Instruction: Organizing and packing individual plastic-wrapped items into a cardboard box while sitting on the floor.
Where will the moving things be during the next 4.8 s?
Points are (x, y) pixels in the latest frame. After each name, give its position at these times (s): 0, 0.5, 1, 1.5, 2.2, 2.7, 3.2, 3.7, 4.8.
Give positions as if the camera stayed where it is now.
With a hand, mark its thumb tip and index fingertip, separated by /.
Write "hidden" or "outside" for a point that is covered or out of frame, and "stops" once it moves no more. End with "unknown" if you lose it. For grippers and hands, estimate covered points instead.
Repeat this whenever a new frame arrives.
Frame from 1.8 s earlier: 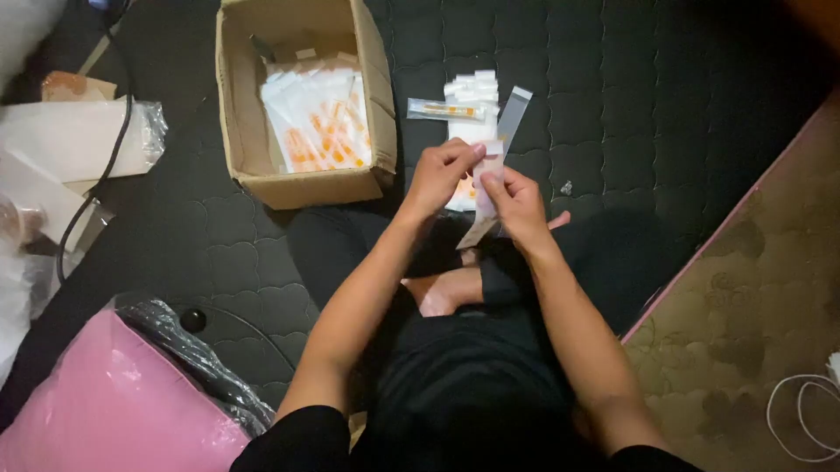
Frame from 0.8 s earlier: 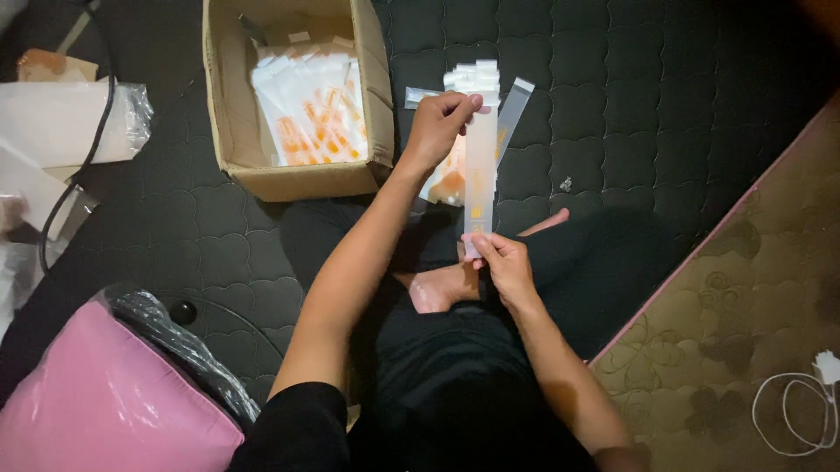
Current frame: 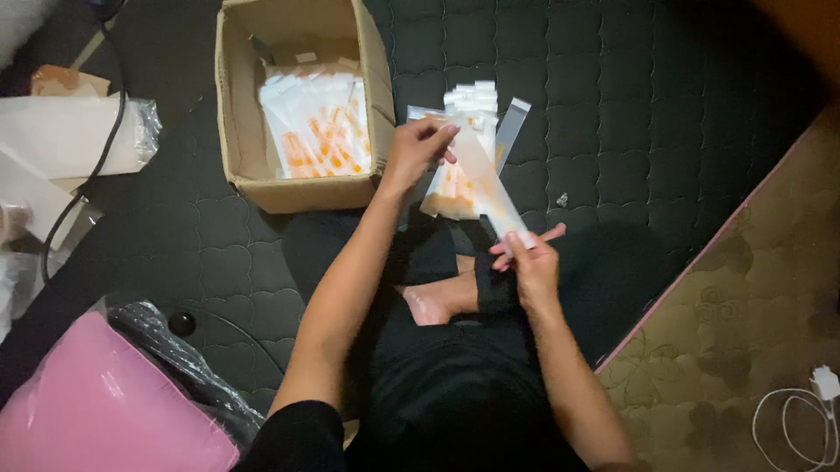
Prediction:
clear plastic sleeve with orange print: (487, 184) (501, 199) (478, 189) (473, 192) (481, 195) (484, 230) (474, 247) (476, 192) (475, 193)
left hand: (453, 129)/(450, 139) (465, 195)/(461, 201) (414, 190)/(412, 195) (410, 195)/(409, 199) (418, 206)/(417, 209) (466, 195)/(467, 184) (469, 187)/(469, 188) (467, 123)/(461, 125) (477, 124)/(468, 128)
right hand: (511, 236)/(508, 236) (479, 188)/(467, 194) (531, 180)/(516, 175) (540, 182)/(527, 176) (546, 178)/(534, 171) (485, 185)/(479, 194) (469, 198)/(469, 205) (473, 231)/(470, 231) (466, 258)/(466, 261)

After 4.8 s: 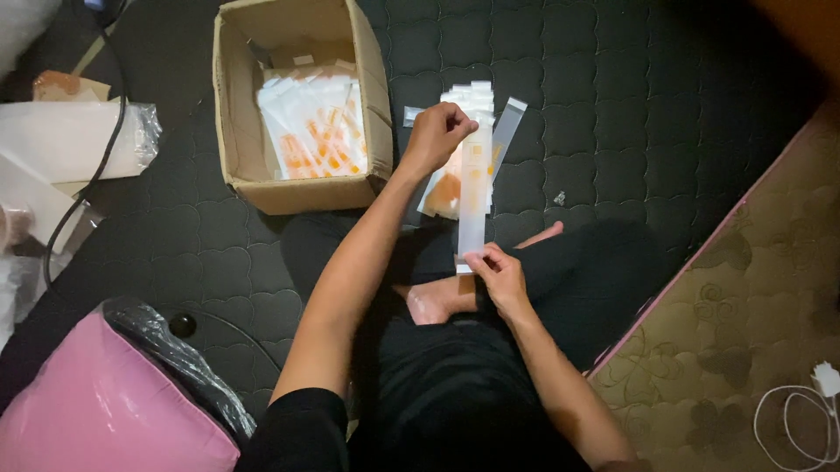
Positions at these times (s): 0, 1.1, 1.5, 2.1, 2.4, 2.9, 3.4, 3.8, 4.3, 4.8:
clear plastic sleeve with orange print: (474, 194) (478, 190) (473, 185) (472, 177) (473, 177) (506, 161) (513, 153) (496, 151) (507, 160) (479, 156)
clear plastic sleeve with orange print: (500, 143) (500, 143) (500, 143) (500, 143) (500, 143) (500, 143) (500, 143) (500, 143) (530, 77) (489, 99)
slim plastic-wrapped item with orange markings: (412, 117) (412, 117) (412, 117) (412, 117) (412, 117) (412, 117) (412, 117) (450, 118) (450, 108) (449, 83)
left hand: (474, 126)/(466, 131) (483, 138)/(470, 157) (480, 123)/(468, 137) (477, 114)/(467, 128) (476, 115)/(464, 130) (521, 134)/(505, 147) (489, 110)/(482, 99) (440, 120)/(442, 104) (442, 120)/(441, 110) (448, 105)/(439, 85)
right hand: (466, 259)/(465, 262) (487, 187)/(462, 189) (481, 209)/(460, 208) (480, 248)/(460, 246) (481, 249)/(462, 245) (525, 196)/(518, 180) (515, 149)/(518, 142) (500, 140)/(508, 141) (513, 151)/(516, 148) (478, 142)/(488, 137)

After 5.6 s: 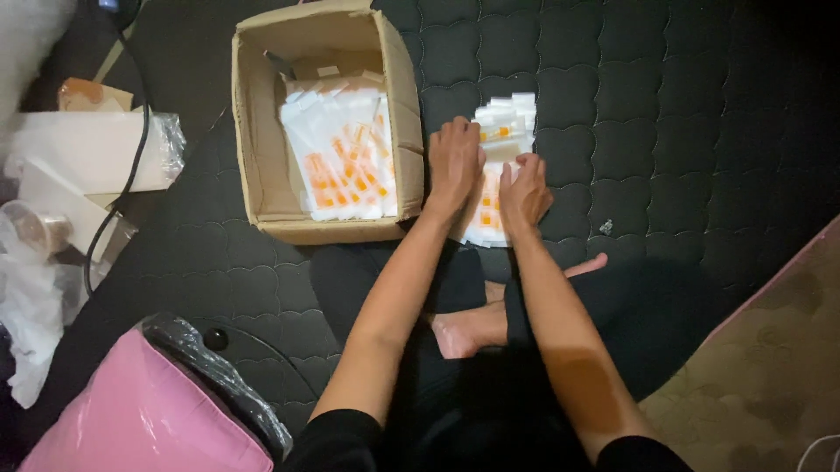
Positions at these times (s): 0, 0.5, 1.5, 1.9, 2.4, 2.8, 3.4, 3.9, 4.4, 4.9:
slim plastic-wrapped item with orange markings: (483, 135) (485, 136) (452, 142) stops
clear plastic sleeve with orange print: hidden hidden hidden hidden (339, 87) (415, 251) (474, 244) (483, 233) (477, 234) (476, 233)
left hand: (478, 151)/(477, 134) (482, 132)/(477, 139) (355, 92)/(352, 93) (351, 104)/(356, 103) (298, 87)/(301, 62) (406, 249)/(405, 236) (418, 236)/(418, 240) (422, 230)/(420, 233) (414, 232)/(414, 235) (413, 234)/(413, 235)
right hand: (507, 165)/(520, 159) (508, 173)/(518, 188) (344, 85)/(345, 75) (390, 100)/(413, 92) (339, 95)/(333, 86) (419, 259)/(428, 263) (514, 258)/(512, 251) (550, 237)/(549, 226) (543, 241)/(545, 228) (543, 235)/(544, 227)

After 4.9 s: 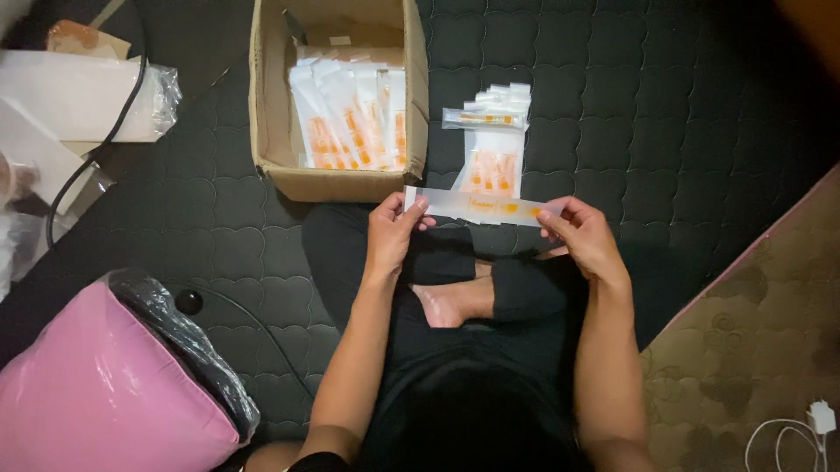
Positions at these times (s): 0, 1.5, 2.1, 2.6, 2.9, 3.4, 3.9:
clear plastic sleeve with orange print: (482, 207) (504, 201) stops
left hand: (424, 203)/(423, 205) (526, 134)/(520, 132) (523, 130)/(517, 133) stops
right hand: (543, 213)/(543, 207) (499, 217)/(502, 213) (488, 263)/(488, 256) (489, 262)/(489, 256) (490, 264)/(490, 257) (490, 263)/(489, 256) (500, 262)/(500, 257)

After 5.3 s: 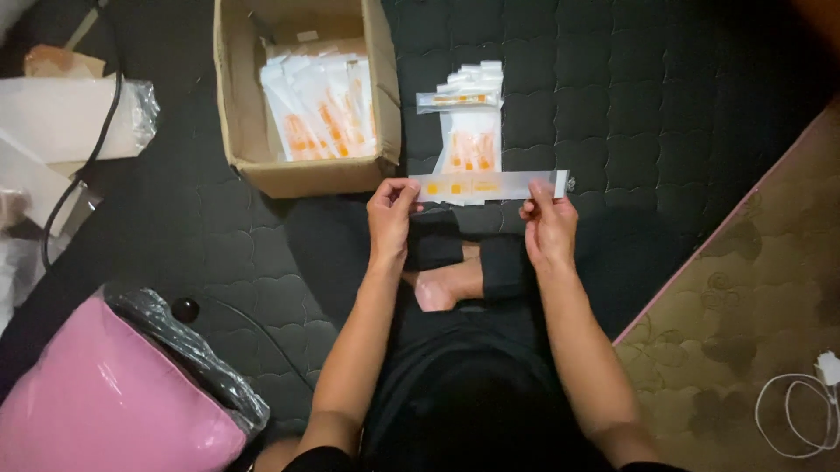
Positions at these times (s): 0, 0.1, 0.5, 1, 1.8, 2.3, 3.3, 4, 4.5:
clear plastic sleeve with orange print: (487, 186) (490, 187) (496, 183) (497, 181) (489, 168) (477, 177) (488, 168) (481, 182) (511, 182)
left hand: (417, 185)/(417, 184) (418, 186)/(419, 185) (425, 181)/(424, 180) (424, 177)/(423, 177) (438, 221)/(436, 221) (468, 151)/(461, 142) (496, 102)/(489, 117) (476, 124)/(471, 136) (487, 176)/(490, 160)
right hand: (533, 184)/(536, 187) (536, 184)/(540, 187) (542, 180)/(545, 184) (542, 178)/(545, 182) (523, 125)/(524, 128) (468, 159)/(474, 157) (487, 237)/(487, 230) (486, 249)/(492, 249) (545, 171)/(507, 174)

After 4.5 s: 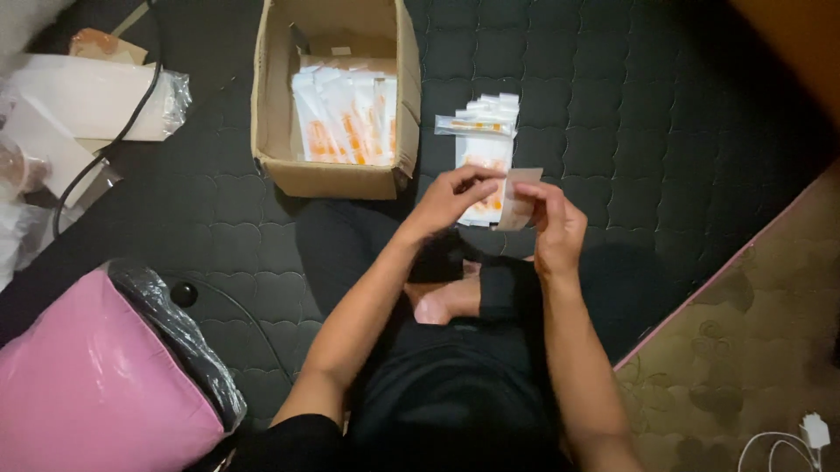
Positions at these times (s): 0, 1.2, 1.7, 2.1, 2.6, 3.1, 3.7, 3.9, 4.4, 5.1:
clear plastic sleeve with orange print: (518, 199) (487, 190) (488, 193) (500, 203) (518, 230) (492, 209) stops
left hand: (496, 192)/(500, 178) (494, 119)/(497, 121) (496, 122)/(499, 124) (453, 154)/(450, 150) (464, 226)/(462, 226) (424, 204)/(423, 204) (427, 203)/(425, 204) (427, 203)/(424, 205) (421, 205)/(419, 206) (487, 190)/(484, 181)
right hand: (553, 191)/(516, 191) (503, 257)/(481, 259) (504, 259)/(482, 261) (540, 252)/(557, 244) (473, 213)/(475, 210) (532, 198)/(534, 209) (540, 205)/(540, 203) (543, 206)/(541, 203) (535, 206)/(538, 204) (479, 192)/(483, 194)

